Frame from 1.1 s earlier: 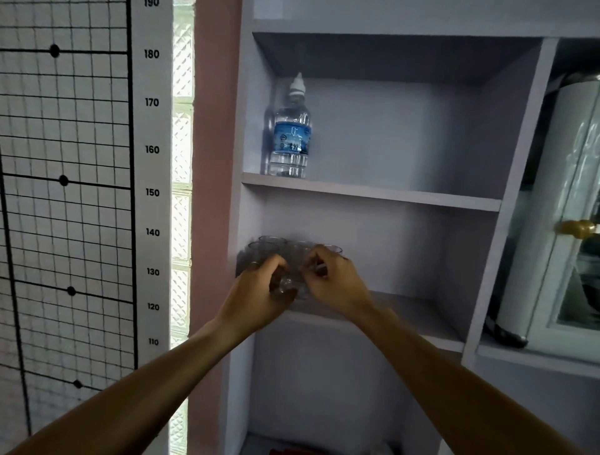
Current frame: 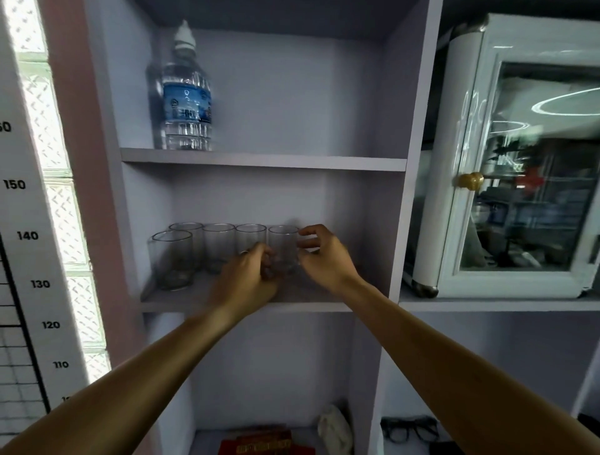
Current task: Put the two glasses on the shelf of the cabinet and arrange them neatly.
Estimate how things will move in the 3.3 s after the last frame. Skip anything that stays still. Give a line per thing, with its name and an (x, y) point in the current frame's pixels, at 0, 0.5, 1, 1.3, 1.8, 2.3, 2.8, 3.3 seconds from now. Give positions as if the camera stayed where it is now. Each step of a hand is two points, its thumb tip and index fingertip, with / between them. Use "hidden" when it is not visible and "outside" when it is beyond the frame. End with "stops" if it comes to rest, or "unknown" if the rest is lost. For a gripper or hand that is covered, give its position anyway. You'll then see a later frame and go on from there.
clear drinking glass: (173, 259) (173, 259) (177, 258) (195, 251) (304, 249) (316, 252) (313, 248) (313, 248)
left hand: (286, 272)/(275, 258) (256, 275)/(252, 270) (191, 270)/(169, 245) (213, 265)/(182, 242) (321, 272)/(289, 265) (320, 271)/(304, 260) (317, 266)/(306, 259) (261, 260)/(250, 231)
right hand: (303, 249)/(300, 235) (280, 242)/(275, 234) (185, 247)/(172, 240) (217, 240)/(212, 238) (321, 240)/(315, 244) (324, 243)/(323, 234) (324, 248)/(325, 236) (294, 260)/(295, 226)

